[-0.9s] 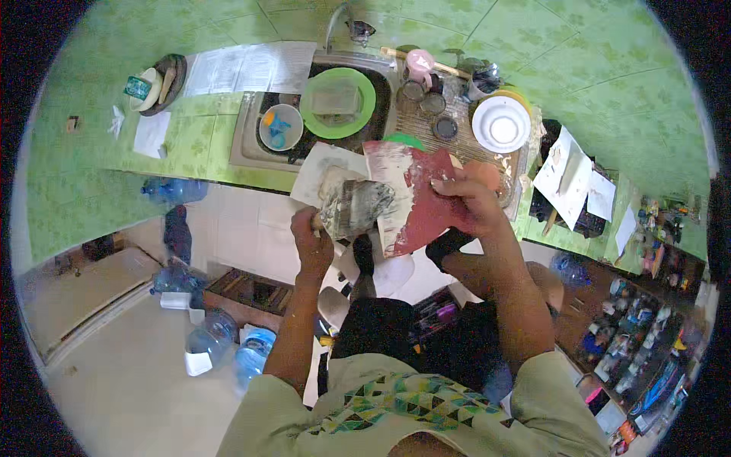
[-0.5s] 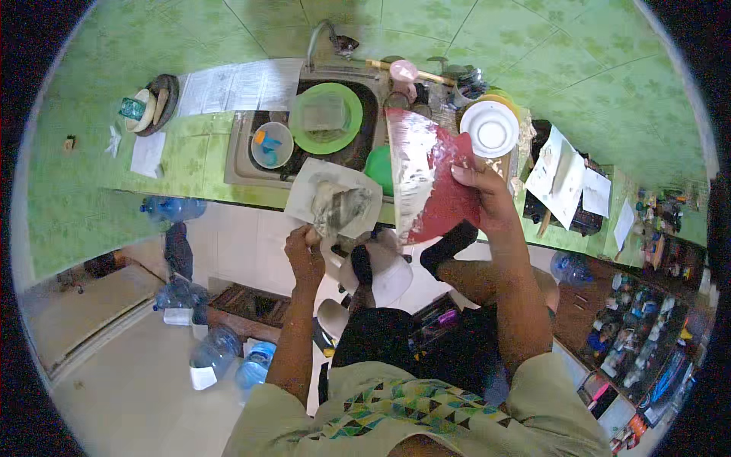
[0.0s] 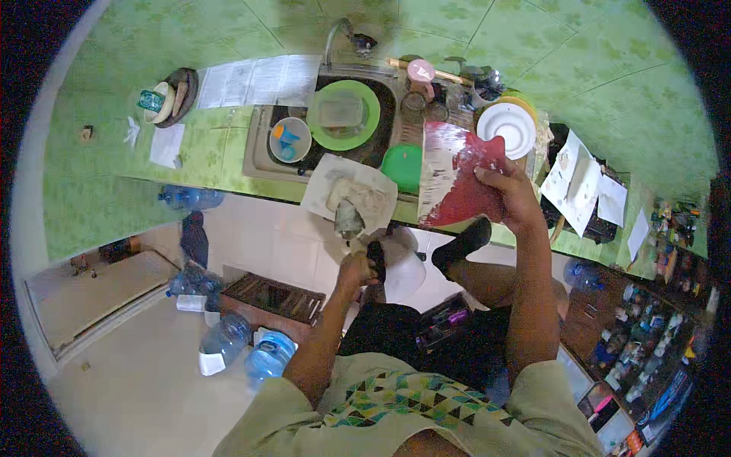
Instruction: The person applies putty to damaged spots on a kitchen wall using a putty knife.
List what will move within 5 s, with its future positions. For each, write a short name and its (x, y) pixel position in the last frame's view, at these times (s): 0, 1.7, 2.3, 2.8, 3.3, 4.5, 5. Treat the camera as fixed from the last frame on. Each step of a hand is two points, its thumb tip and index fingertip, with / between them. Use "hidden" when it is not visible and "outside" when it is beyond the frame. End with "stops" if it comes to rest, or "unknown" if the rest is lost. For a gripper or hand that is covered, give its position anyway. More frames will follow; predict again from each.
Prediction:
red plastic putty scraper: (460, 175) outside hidden hidden hidden hidden hidden
left hand: (360, 251)/(364, 253) (185, 53)/(193, 26) outside outside outside outside outside
right hand: (477, 171)/(470, 155) (631, 36)/(613, 16) unknown

